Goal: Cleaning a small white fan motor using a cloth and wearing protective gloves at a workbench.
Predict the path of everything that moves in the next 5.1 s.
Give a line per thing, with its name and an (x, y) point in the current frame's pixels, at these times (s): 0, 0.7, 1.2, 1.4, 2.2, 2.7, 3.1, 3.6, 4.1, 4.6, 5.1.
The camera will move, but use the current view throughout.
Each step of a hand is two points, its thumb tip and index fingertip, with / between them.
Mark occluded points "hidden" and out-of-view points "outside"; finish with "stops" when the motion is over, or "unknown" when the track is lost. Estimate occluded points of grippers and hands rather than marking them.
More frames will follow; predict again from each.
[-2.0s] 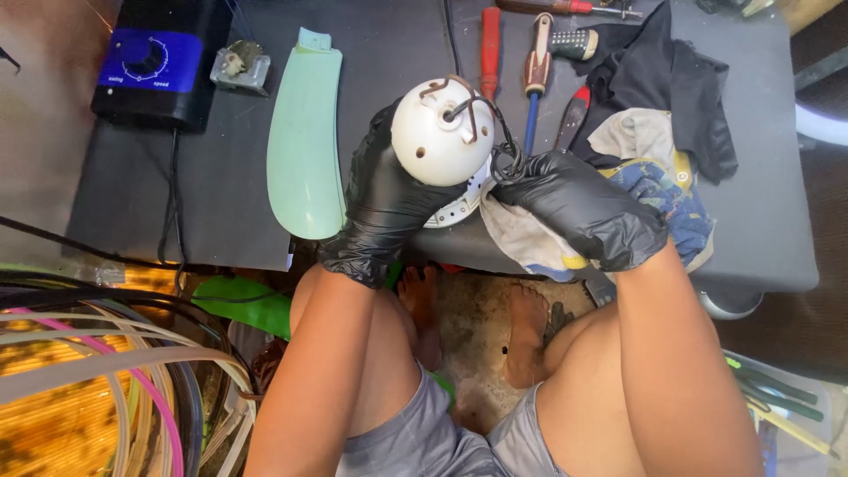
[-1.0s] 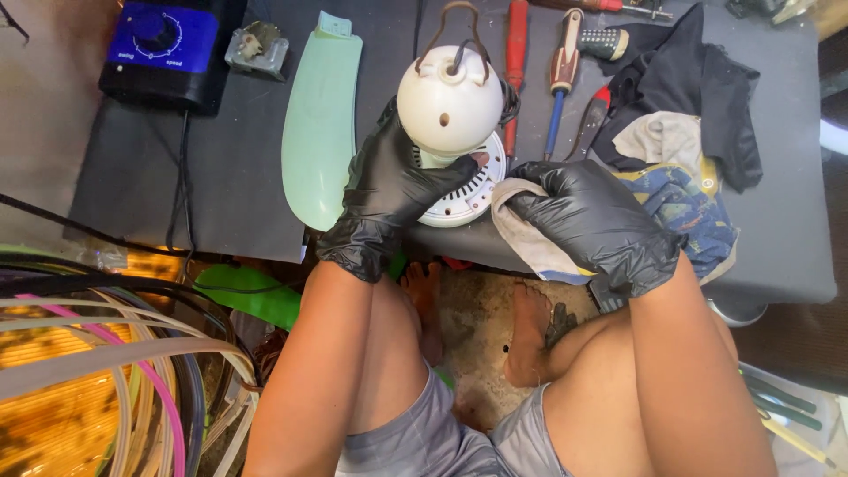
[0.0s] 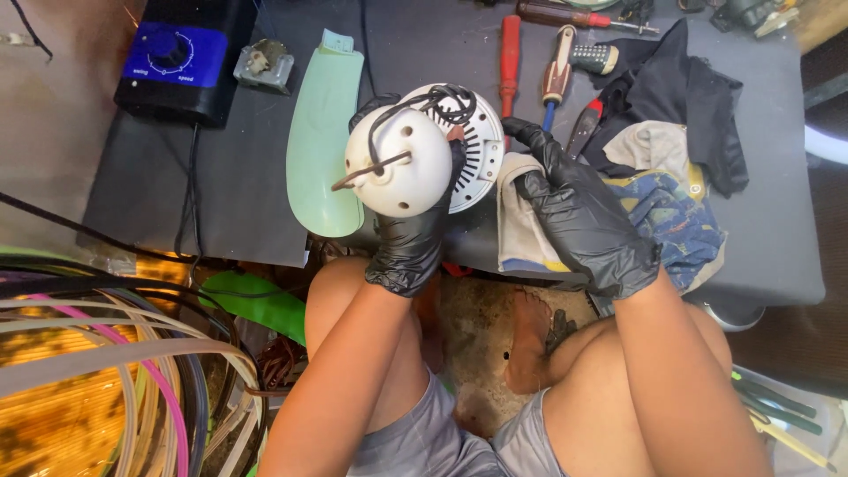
small white fan motor: (421, 156) (439, 186) (432, 179) (404, 171) (439, 166) (462, 164) (471, 167) (471, 156) (471, 157) (456, 155) (458, 153)
blue, yellow and grey patterned cloth: (639, 207) (622, 213) (624, 212) (623, 209) (654, 199) (638, 212) (637, 213) (649, 210) (653, 206) (644, 221) (640, 222)
left hand: (483, 165)/(407, 98) (486, 172)/(405, 132) (482, 152)/(403, 129) (465, 148)/(394, 132) (460, 146)/(403, 98) (478, 165)/(452, 102) (482, 168)/(470, 109) (491, 170)/(461, 99) (494, 162)/(470, 98) (486, 169)/(448, 97) (481, 167)/(447, 100)
right hand: (515, 149)/(503, 107) (523, 143)/(514, 118) (533, 139)/(517, 123) (536, 138)/(517, 126) (513, 203)/(512, 181) (489, 219)/(521, 241) (480, 224)/(505, 236) (487, 211)/(482, 220) (487, 195)/(475, 209) (460, 222)/(478, 218) (472, 199)/(483, 201)

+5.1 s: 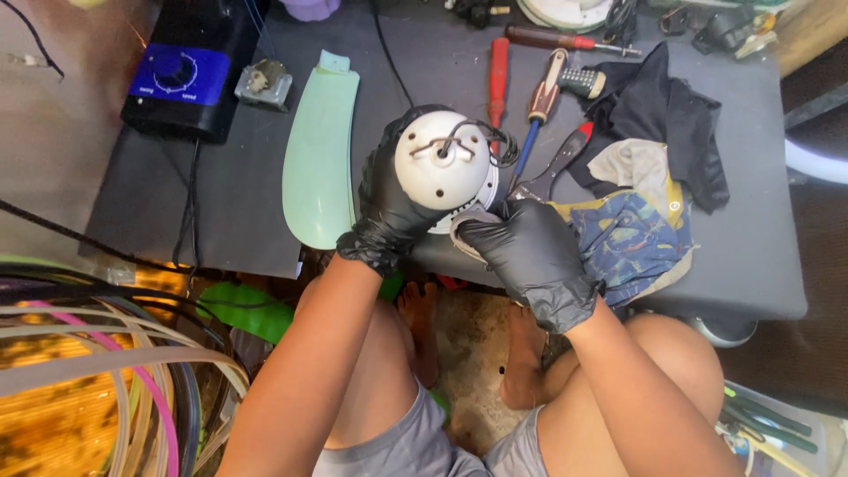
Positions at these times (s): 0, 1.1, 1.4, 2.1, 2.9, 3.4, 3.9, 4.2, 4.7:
small white fan motor: (445, 167) (442, 167) (448, 162) (451, 152) (465, 151) (466, 154) (471, 152) (469, 159) (473, 162)
blue, yellow and grey patterned cloth: (616, 233) (632, 220) (619, 227) (618, 230) (622, 219) (617, 220) (606, 228) (609, 231) (597, 238)
right hand: (456, 211)/(469, 213) (511, 191)/(503, 200) (472, 196)/(497, 231) (475, 194)/(489, 213) (501, 191)/(491, 199) (498, 204)/(484, 209) (484, 214)/(496, 208) (480, 215)/(509, 232) (466, 219)/(497, 263)

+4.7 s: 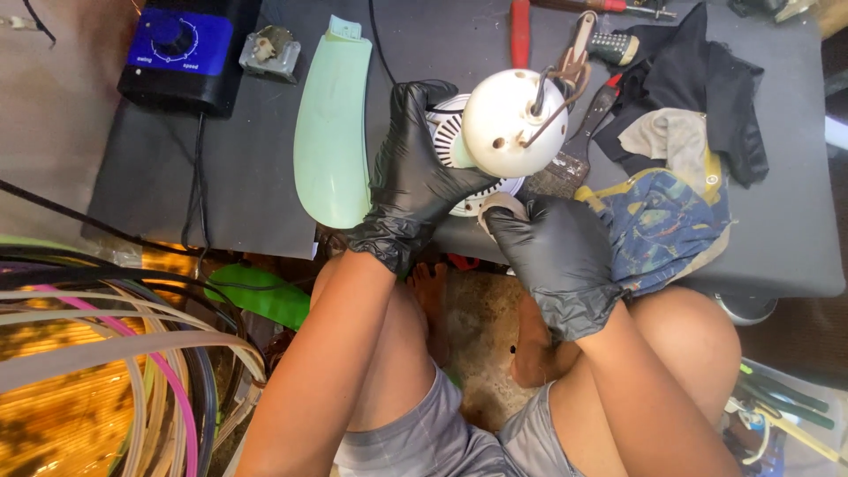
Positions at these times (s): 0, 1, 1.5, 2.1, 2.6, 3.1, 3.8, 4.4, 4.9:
small white fan motor: (504, 135) (497, 135) (492, 138) (493, 142) (473, 137) (471, 147) (475, 133) (485, 129) (475, 133)
blue, yellow and grey patterned cloth: (636, 216) (632, 222) (637, 220) (649, 223) (646, 217) (633, 224) (655, 217) (662, 199) (651, 203)
left hand: (500, 165)/(445, 89) (507, 168)/(439, 94) (505, 172)/(441, 98) (514, 174)/(445, 96) (498, 186)/(430, 123) (497, 190)/(423, 123) (492, 164)/(431, 106) (488, 177)/(429, 101) (493, 159)/(432, 100)
right hand: (494, 197)/(525, 243) (489, 193)/(497, 212) (474, 206)/(468, 218) (485, 211)/(469, 216) (484, 206)/(489, 228) (491, 198)/(490, 227) (488, 196)/(522, 194) (470, 168)/(494, 186) (501, 197)/(504, 209)

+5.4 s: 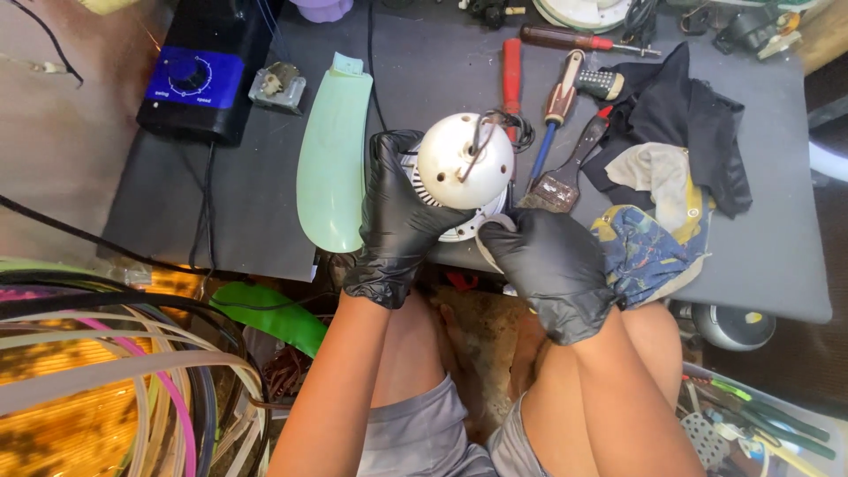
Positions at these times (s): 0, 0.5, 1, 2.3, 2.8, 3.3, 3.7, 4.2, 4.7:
small white fan motor: (462, 170) (458, 165) (440, 157) (442, 182) (442, 185) (443, 186) (442, 187) (443, 184) (446, 181)
blue, yellow and grey patterned cloth: (628, 242) (628, 242) (630, 237) (617, 245) (608, 244) stops
left hand: (478, 201)/(422, 140) (481, 206)/(424, 143) (452, 201)/(415, 138) (440, 217)/(437, 149) (436, 210)/(431, 155) (444, 214)/(432, 158) (442, 216)/(432, 159) (445, 214)/(434, 154) (435, 203)/(430, 158)
right hand: (490, 221)/(503, 245) (483, 224)/(493, 216) (493, 203)/(522, 173) (477, 202)/(500, 167) (479, 204)/(505, 158) (470, 213)/(492, 179) (451, 232)/(472, 207) (468, 214)/(492, 192) (467, 230)/(485, 200)

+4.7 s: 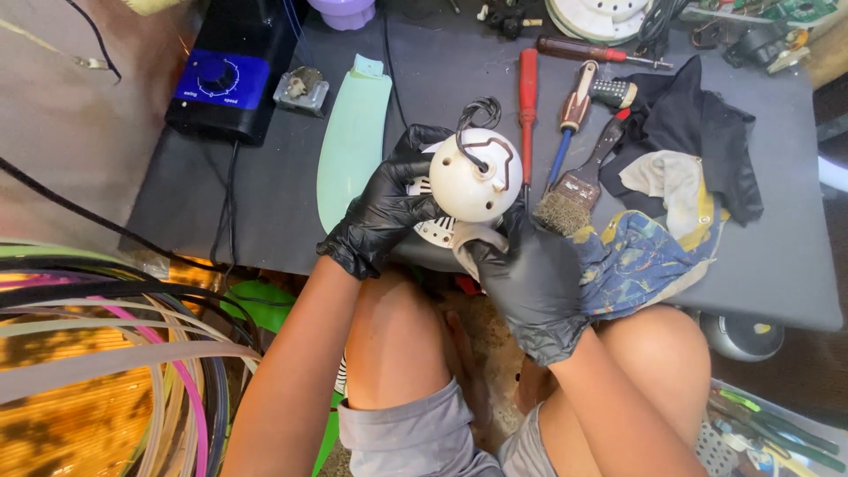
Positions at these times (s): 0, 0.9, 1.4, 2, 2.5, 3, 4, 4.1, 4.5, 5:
right hand: (487, 230)/(505, 202) (488, 193)/(498, 181) (471, 207)/(485, 189) (468, 219)/(475, 186) (476, 221)/(491, 189) (464, 223)/(483, 194) (508, 211)/(511, 197) (501, 213)/(501, 221) (479, 210)/(478, 214) (513, 224)/(509, 209)

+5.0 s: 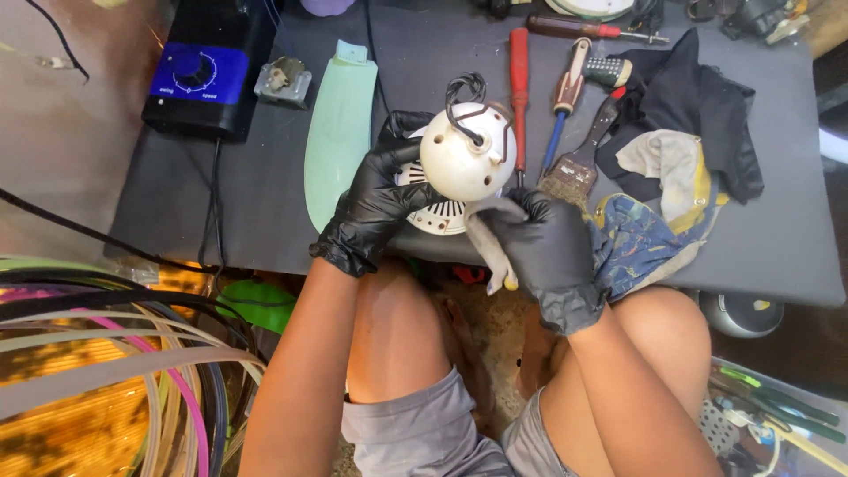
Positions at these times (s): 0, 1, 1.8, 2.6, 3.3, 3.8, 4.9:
blue, yellow and grey patterned cloth: (623, 232) (640, 238) (632, 236) (636, 236) (630, 237) (627, 236) (616, 241)
left hand: (449, 193)/(439, 141) (459, 198)/(454, 156) (455, 196)/(446, 149) (456, 201)/(452, 155) (456, 198)/(451, 150) (455, 202)/(445, 147) (453, 195)/(443, 147)
right hand: (507, 212)/(502, 197) (490, 206)/(501, 236) (480, 203)/(490, 225) (491, 202)/(500, 236) (490, 194)/(498, 229) (486, 197)/(494, 235) (476, 211)/(489, 232)

